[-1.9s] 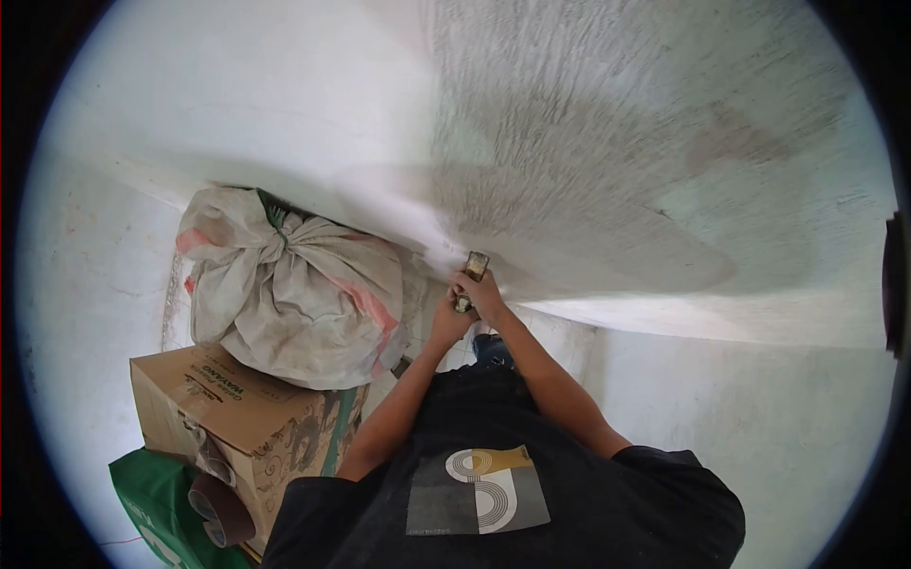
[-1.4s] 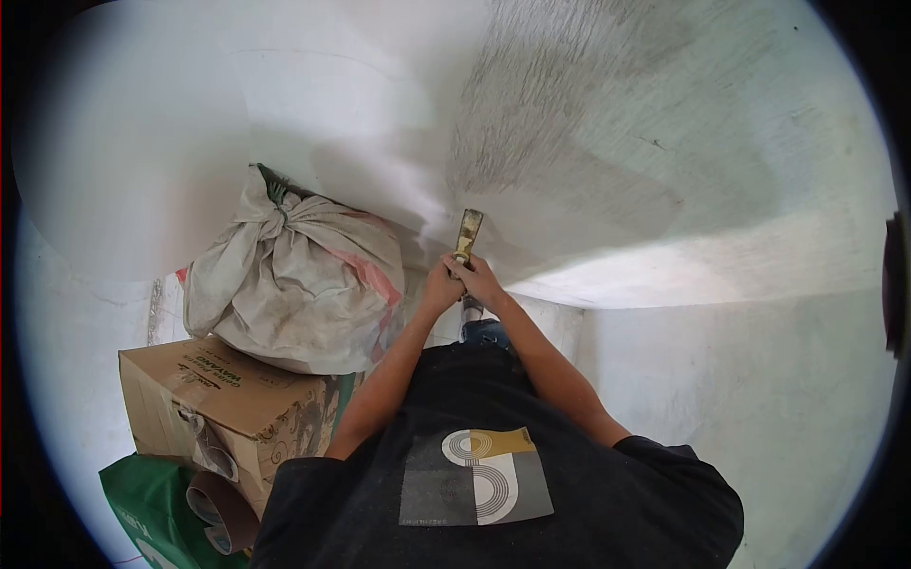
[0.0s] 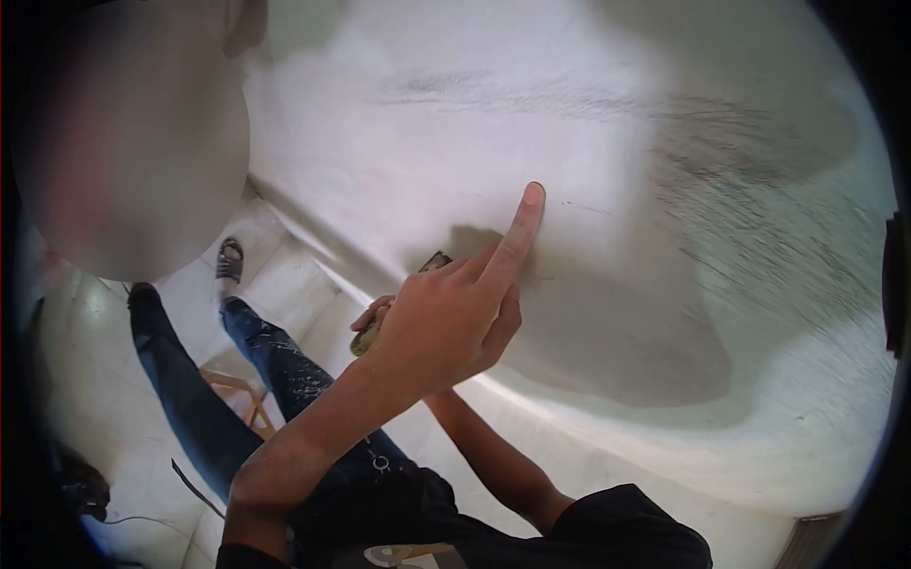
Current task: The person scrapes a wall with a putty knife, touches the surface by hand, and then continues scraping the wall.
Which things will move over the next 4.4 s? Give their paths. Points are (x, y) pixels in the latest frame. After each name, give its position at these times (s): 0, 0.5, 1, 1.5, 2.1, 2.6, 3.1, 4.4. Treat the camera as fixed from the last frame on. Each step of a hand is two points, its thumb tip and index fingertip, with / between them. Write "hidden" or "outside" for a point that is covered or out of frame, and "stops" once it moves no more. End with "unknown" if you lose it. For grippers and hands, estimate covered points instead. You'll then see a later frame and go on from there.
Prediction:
yellow-handled putty knife: (373, 330) (370, 329) (369, 338) (378, 322) (357, 340) (352, 338) hidden (470, 311)
left hand: (493, 294)/(515, 187) (489, 275)/(494, 187) (495, 278)/(519, 198) (502, 272)/(511, 193) (500, 271)/(510, 195) (502, 269)/(510, 187) (531, 238)/(549, 141) (532, 338)/(541, 305)
right hand: (376, 311)/(367, 308) (360, 309)/(356, 314) (355, 335)/(352, 332) (351, 347)/(349, 340) (350, 361)/(348, 348) (352, 367)/(351, 351) (351, 334)/(350, 314) (462, 321)/(445, 301)

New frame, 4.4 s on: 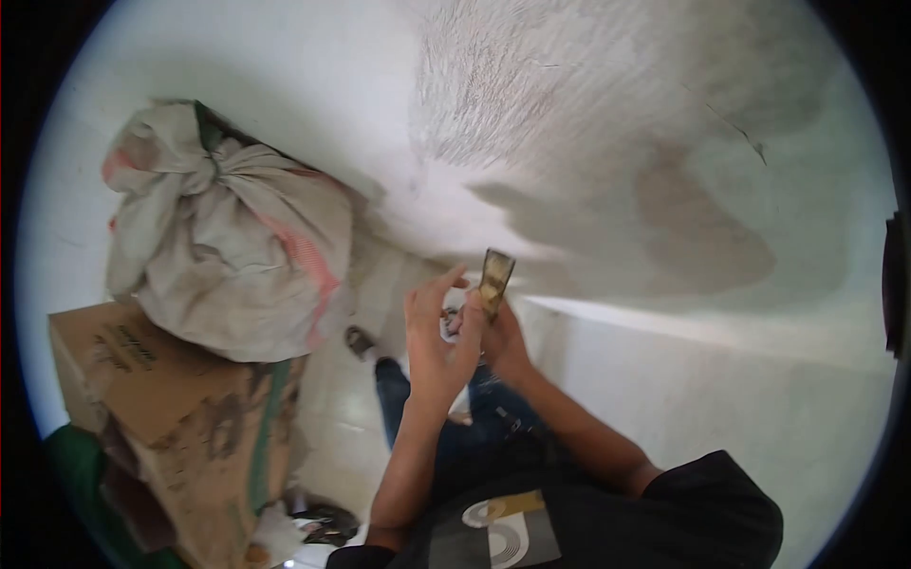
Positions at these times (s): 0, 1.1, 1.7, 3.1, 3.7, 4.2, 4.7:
yellow-handled putty knife: (491, 293) (429, 201) (436, 202) (436, 202) (432, 196) (426, 196) (417, 194)
left hand: (475, 298)/(466, 268) (405, 185)/(421, 202) (421, 191)/(444, 206) (425, 193)/(445, 207) (417, 196)/(438, 202) (408, 188)/(429, 204) (402, 185)/(421, 204)
right hand: (474, 304)/(465, 293) (436, 195)/(412, 205) (443, 194)/(427, 207) (443, 190)/(428, 207) (438, 188)/(424, 202) (428, 190)/(411, 208) (418, 182)/(402, 202)

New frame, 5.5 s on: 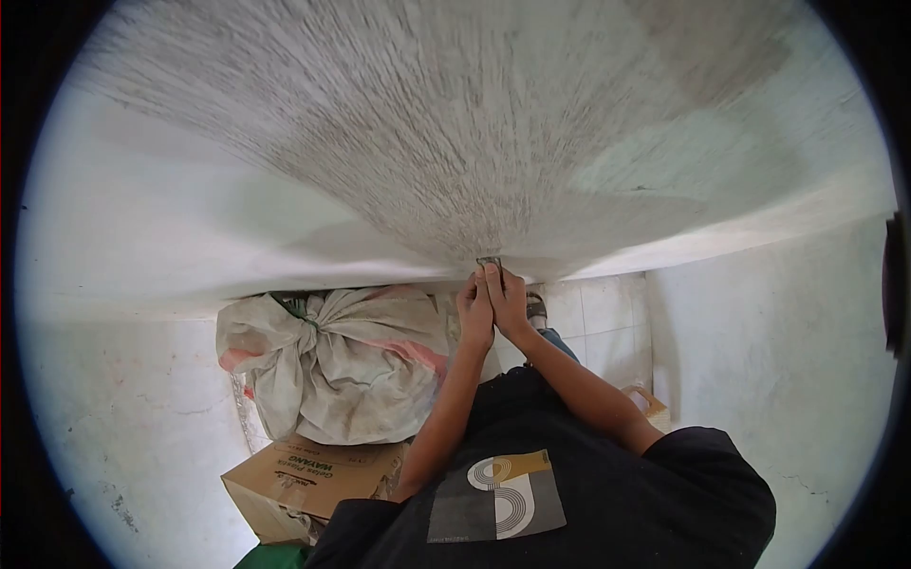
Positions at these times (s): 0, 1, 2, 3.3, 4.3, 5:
yellow-handled putty knife: (490, 270) (480, 265) (479, 270) (489, 267) (565, 258) (585, 222)
left hand: (479, 273)/(496, 275) (468, 268)/(487, 270) (468, 274)/(483, 274) (473, 269)/(491, 277) (518, 209)/(541, 212) (539, 107)/(559, 154)
right hand: (488, 267)/(484, 281) (479, 263)/(476, 276) (476, 268)/(471, 281) (487, 263)/(475, 282) (584, 233)/(499, 211) (634, 122)/(456, 169)

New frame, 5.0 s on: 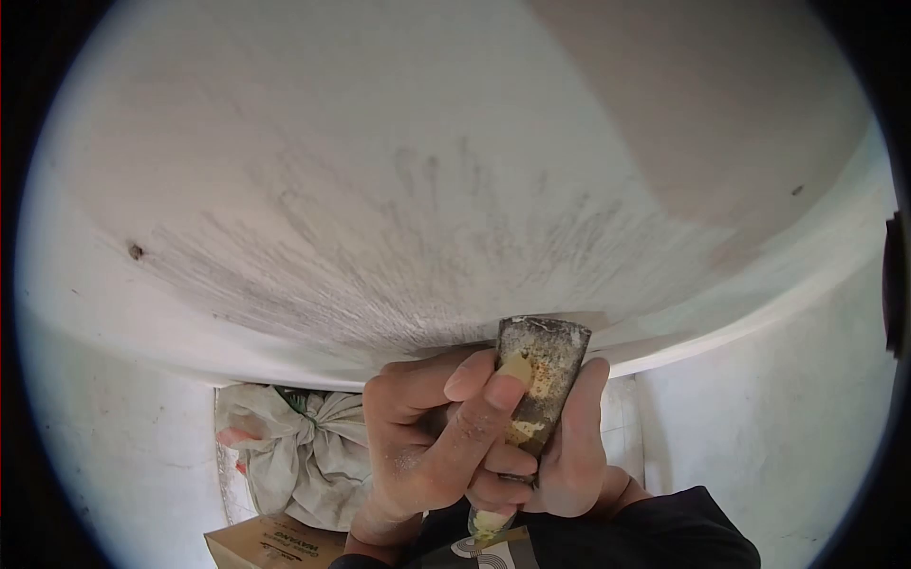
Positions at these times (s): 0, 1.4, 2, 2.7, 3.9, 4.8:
yellow-handled putty knife: (524, 424) (533, 425) (542, 436) (540, 438) (554, 443) (633, 436)
left hand: (499, 367)/(514, 377) (521, 361)/(534, 353) (527, 364)/(538, 352) (526, 375)/(542, 372) (548, 382)/(560, 376) (567, 389)/(556, 320)
right hand: (574, 343)/(449, 381) (618, 339)/(481, 349) (628, 336)/(483, 353) (612, 356)/(496, 361) (623, 357)/(513, 371) (680, 401)/(622, 390)

